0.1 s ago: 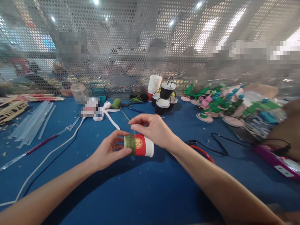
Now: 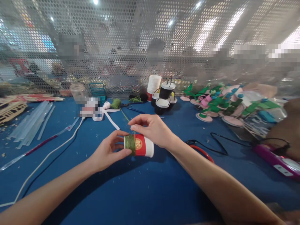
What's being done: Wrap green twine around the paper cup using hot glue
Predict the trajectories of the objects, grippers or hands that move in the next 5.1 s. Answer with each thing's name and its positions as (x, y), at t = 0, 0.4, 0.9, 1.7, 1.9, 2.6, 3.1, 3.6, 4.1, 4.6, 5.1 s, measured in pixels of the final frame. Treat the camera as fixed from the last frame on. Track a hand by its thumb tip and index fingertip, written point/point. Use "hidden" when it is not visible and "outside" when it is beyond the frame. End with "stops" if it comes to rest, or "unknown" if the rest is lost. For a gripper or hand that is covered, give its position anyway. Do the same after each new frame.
red and white paper cup: (139, 146) (139, 146) (138, 145) (138, 148) (138, 149) (130, 133) (129, 135) (132, 136) (130, 138) (129, 136) (132, 145)
green twine: (128, 120) (127, 122) (126, 121) (126, 122) (126, 123) (121, 119) stops
left hand: (132, 151)/(129, 137) (131, 153)/(132, 137) (129, 153)/(131, 137) (130, 156)/(135, 140) (131, 157)/(135, 141) (125, 134)/(124, 131) (126, 136)/(124, 132) (126, 147)/(126, 130) (127, 154)/(127, 128) (127, 149)/(126, 129) (122, 153)/(128, 138)
right hand: (132, 127)/(129, 126) (131, 130)/(128, 129) (130, 130)/(128, 129) (130, 133)/(126, 131) (130, 134)/(126, 131) (126, 134)/(128, 120) (127, 136)/(128, 121) (130, 126)/(129, 123) (128, 143)/(129, 128) (127, 145)/(130, 126) (156, 116)/(153, 120)

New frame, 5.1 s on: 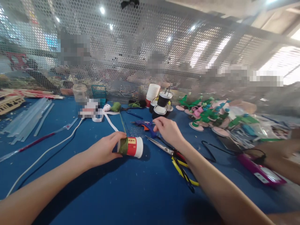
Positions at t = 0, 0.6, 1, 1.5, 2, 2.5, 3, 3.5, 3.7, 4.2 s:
blue hot glue gun: (148, 126) (150, 117) (156, 131) (153, 139) (152, 143) (154, 140) (154, 138) (155, 140) (155, 141) (155, 136)
right hand: (155, 121)/(152, 125) (153, 127)/(153, 120) (150, 141)/(152, 146) (150, 147)/(158, 154) (151, 149)/(153, 152) (151, 147)/(151, 150) (151, 146)/(156, 152) (152, 148)/(153, 150) (154, 149)/(153, 151) (153, 145)/(154, 150)

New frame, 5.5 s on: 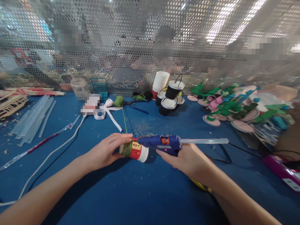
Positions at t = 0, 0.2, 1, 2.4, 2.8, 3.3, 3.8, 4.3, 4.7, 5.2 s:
red and white paper cup: (135, 151) (135, 151) (134, 148) (136, 148) (136, 148) (134, 145) (134, 144) (136, 147) (138, 150) (140, 150)
blue hot glue gun: (161, 142) (161, 145) (162, 149) (166, 141) (166, 141) (164, 144) (165, 123) (151, 121) (159, 126) (159, 126)
green twine: (125, 119) (125, 119) (125, 119) (125, 119) (125, 119) (125, 119) (125, 119) (125, 119) (126, 122) (139, 117)
left hand: (126, 153)/(132, 140) (125, 155)/(132, 141) (126, 156)/(130, 136) (118, 146)/(133, 147) (118, 146)/(132, 147) (123, 145)/(131, 141) (124, 148)/(130, 139) (125, 148)/(133, 145) (123, 149)/(134, 147) (130, 156)/(135, 141)
right hand: (159, 149)/(164, 156) (159, 149)/(163, 156) (161, 153)/(162, 158) (160, 148)/(166, 154) (160, 148)/(164, 153) (159, 150)/(165, 156) (160, 130)/(165, 131) (152, 122)/(156, 128) (129, 125)/(131, 138) (138, 119)/(140, 126)

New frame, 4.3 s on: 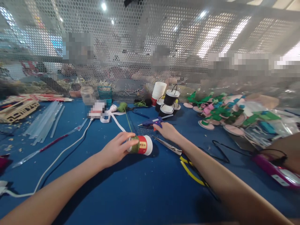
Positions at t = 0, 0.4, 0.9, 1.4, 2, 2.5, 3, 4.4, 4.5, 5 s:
red and white paper cup: (140, 145) (143, 147) (144, 147) (148, 152) (149, 151) (148, 153) (147, 152) (145, 149) (145, 150) (143, 146)
blue hot glue gun: (153, 123) (160, 125) stops
green twine: (128, 122) (131, 124) (143, 119) (144, 120) (140, 127) (139, 129) (139, 129) (137, 128) (137, 128) (125, 122)
left hand: (130, 146)/(138, 142) (130, 146)/(139, 145) (135, 153)/(140, 139) (139, 160)/(143, 143) (136, 153)/(144, 147) (131, 150)/(143, 151) (134, 153)/(144, 149) (139, 157)/(140, 140) (140, 158)/(143, 141) (139, 152)/(139, 138)
right hand: (154, 126)/(157, 131) (134, 126)/(135, 138) (142, 120)/(144, 126) (142, 120)/(144, 127) (138, 127)/(141, 134) (137, 133)/(143, 137) (138, 132)/(144, 138) (137, 132)/(142, 137) (136, 132)/(141, 137) (141, 123)/(140, 128)

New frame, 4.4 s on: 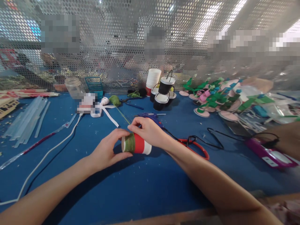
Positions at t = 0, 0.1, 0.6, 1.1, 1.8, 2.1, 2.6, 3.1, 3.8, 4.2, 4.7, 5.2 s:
red and white paper cup: (137, 144) (137, 145) (135, 141) (125, 131) (123, 126) (133, 140) (136, 146) (136, 146) (136, 146) (135, 145) (133, 143) (131, 141)
blue hot glue gun: (151, 117) (151, 117) (151, 117) (151, 117) (151, 117) (151, 117) (151, 117) (151, 117) (149, 118) (152, 109) (154, 121) (154, 124)
green twine: (128, 122) (128, 123) (114, 117) (114, 117) (114, 117) (114, 117) (122, 124) (121, 122) (118, 119) stops
left hand: (131, 153)/(131, 135) (131, 154)/(134, 136) (130, 148)/(131, 133) (119, 124)/(122, 128) (115, 122)/(119, 124) (129, 150)/(129, 133) (131, 156)/(135, 143) (131, 155)/(134, 142) (129, 156)/(132, 137) (128, 155)/(132, 140) (125, 151)/(128, 137) (124, 151)/(127, 135)
right hand: (128, 126)/(133, 132) (127, 126)/(133, 132) (132, 117)/(132, 122) (137, 123)/(138, 130) (130, 132)/(132, 138) (136, 125)/(133, 127) (131, 122)/(122, 135) (131, 124)/(125, 136) (152, 123)/(155, 125) (152, 118)/(152, 116) (148, 132)/(151, 135) (148, 133)/(153, 139)

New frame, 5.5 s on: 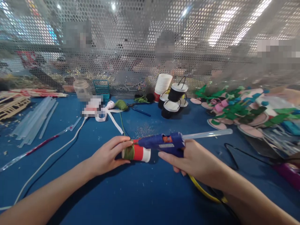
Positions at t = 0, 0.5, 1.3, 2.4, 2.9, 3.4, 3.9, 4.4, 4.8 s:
blue hot glue gun: (164, 142) (162, 146) (163, 148) (163, 143) (164, 150) (163, 140) (164, 146) (163, 153) (164, 150)
left hand: (128, 159)/(133, 144) (128, 159)/(133, 143) (129, 159)/(133, 144) (129, 159)/(133, 148) stops
right hand: (157, 153)/(164, 159) (158, 154)/(165, 162) (163, 155)/(170, 164) (160, 153)/(176, 166) (165, 161)/(172, 170) (159, 150)/(176, 162) (161, 154)/(172, 165) (165, 161)/(170, 170) (163, 157)/(173, 169)

